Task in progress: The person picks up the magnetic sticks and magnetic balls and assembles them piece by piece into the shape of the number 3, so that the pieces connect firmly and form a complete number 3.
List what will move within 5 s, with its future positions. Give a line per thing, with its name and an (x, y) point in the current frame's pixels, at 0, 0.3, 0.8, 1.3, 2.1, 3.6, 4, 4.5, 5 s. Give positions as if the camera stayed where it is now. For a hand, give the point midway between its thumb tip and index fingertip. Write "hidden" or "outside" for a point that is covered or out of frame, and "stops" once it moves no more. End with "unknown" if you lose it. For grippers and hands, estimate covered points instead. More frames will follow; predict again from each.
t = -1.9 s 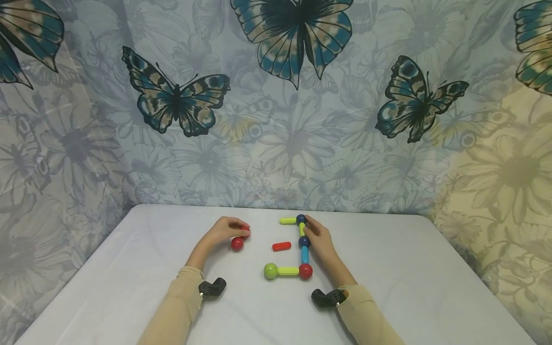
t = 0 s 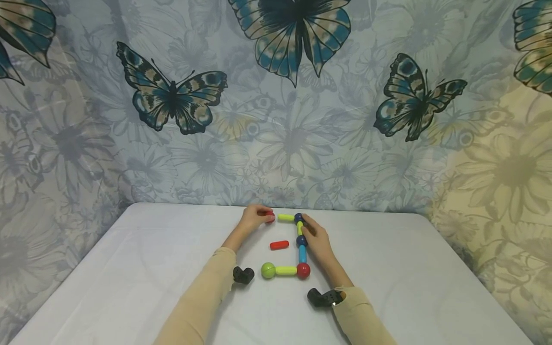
left hand: (281, 215) (283, 216) (284, 216) (282, 215) (286, 224) (291, 242) (293, 239) stops

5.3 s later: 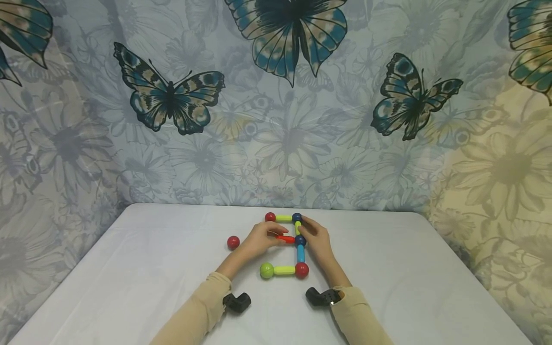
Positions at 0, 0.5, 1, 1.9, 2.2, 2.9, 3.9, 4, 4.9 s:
red magnetic ball: (233, 242) (233, 242) (233, 242) (233, 243) (233, 242) (245, 237) (263, 235) (265, 235) (269, 240)
left hand: (294, 238) (285, 230) (266, 228) (244, 242) (244, 242) (255, 238) (272, 236) (274, 236) (279, 240)

